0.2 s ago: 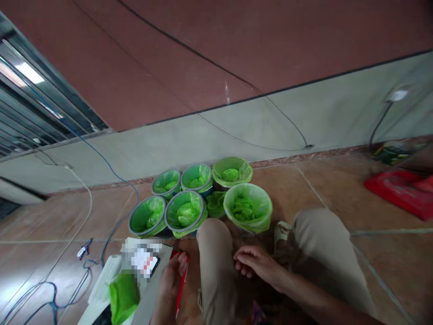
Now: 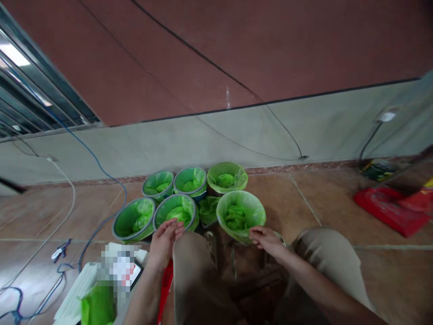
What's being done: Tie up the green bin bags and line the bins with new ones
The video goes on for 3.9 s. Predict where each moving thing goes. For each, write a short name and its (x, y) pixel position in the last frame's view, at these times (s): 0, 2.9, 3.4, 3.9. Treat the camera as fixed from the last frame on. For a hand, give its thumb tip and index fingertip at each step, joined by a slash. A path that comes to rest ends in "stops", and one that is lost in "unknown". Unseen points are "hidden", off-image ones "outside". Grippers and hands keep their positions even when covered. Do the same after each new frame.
green drawstring bin bag: (241, 215) (243, 210) (244, 206) (246, 211)
right hand: (250, 234)/(248, 236) (260, 202)/(262, 208) (260, 197)/(258, 198) (257, 203)/(256, 197)

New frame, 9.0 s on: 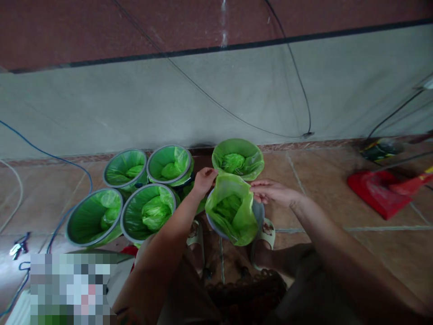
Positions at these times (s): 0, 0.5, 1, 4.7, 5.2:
left hand: (218, 173)/(217, 174) (215, 205)/(213, 204) (220, 194)/(214, 193) (214, 212)/(214, 206) (214, 208)/(211, 205)
right hand: (249, 192)/(253, 199) (254, 188)/(254, 189) unknown

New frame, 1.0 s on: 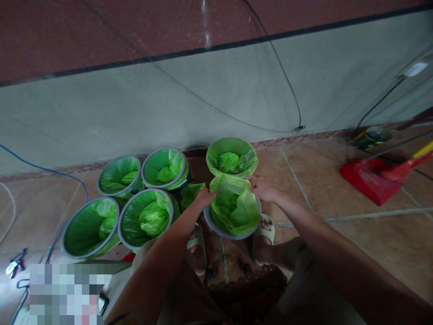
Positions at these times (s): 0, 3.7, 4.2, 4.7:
left hand: (216, 195)/(211, 194) (211, 212)/(211, 206) (211, 209)/(209, 206) (210, 206)/(209, 205)

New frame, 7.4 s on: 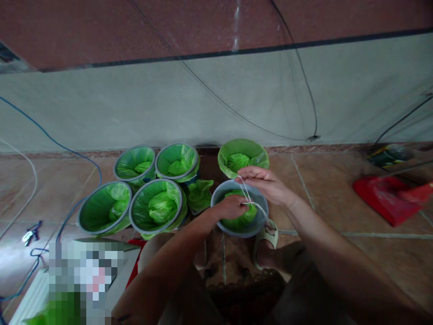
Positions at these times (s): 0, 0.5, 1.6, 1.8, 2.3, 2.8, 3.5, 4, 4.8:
left hand: (249, 208)/(255, 209) (236, 186)/(239, 195) (235, 191)/(237, 191) (245, 199)/(246, 201) (238, 196)/(242, 194) (241, 191)/(245, 191) (238, 192)/(242, 190) (236, 193)/(237, 193) (233, 191)/(236, 192)
right hand: (245, 180)/(239, 174) (237, 197)/(236, 193) unknown

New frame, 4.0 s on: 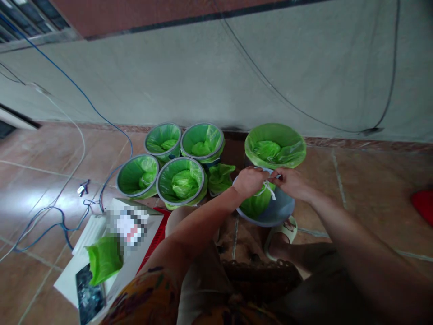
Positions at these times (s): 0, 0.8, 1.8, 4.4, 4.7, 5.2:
left hand: (263, 179)/(264, 180) (261, 177)/(263, 179) (256, 176)/(257, 179) (270, 187)/(268, 185) (268, 180)/(257, 182) (269, 178)/(260, 176)
right hand: (269, 179)/(270, 182) (267, 173)/(271, 179) (283, 181)/(280, 182) (274, 178)/(269, 176) (277, 172)/(271, 170) (287, 154)/(283, 152)

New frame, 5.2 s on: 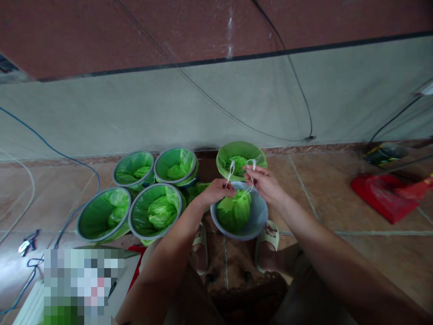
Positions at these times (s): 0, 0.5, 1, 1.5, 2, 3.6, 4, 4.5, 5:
left hand: (238, 194)/(231, 193) (236, 184)/(237, 187) (243, 176)/(244, 176) (246, 188)/(246, 194) (246, 199)/(242, 206) (240, 197)/(245, 198) (240, 188)/(242, 188) (238, 186)/(239, 186) (234, 187)/(236, 190)
right hand: (247, 171)/(244, 169) (255, 160)/(249, 165) (224, 195)/(227, 196) (245, 169)/(242, 176) (242, 170)/(245, 166) (244, 189)/(240, 190) (241, 189)/(236, 190) (240, 186)/(237, 187) unknown

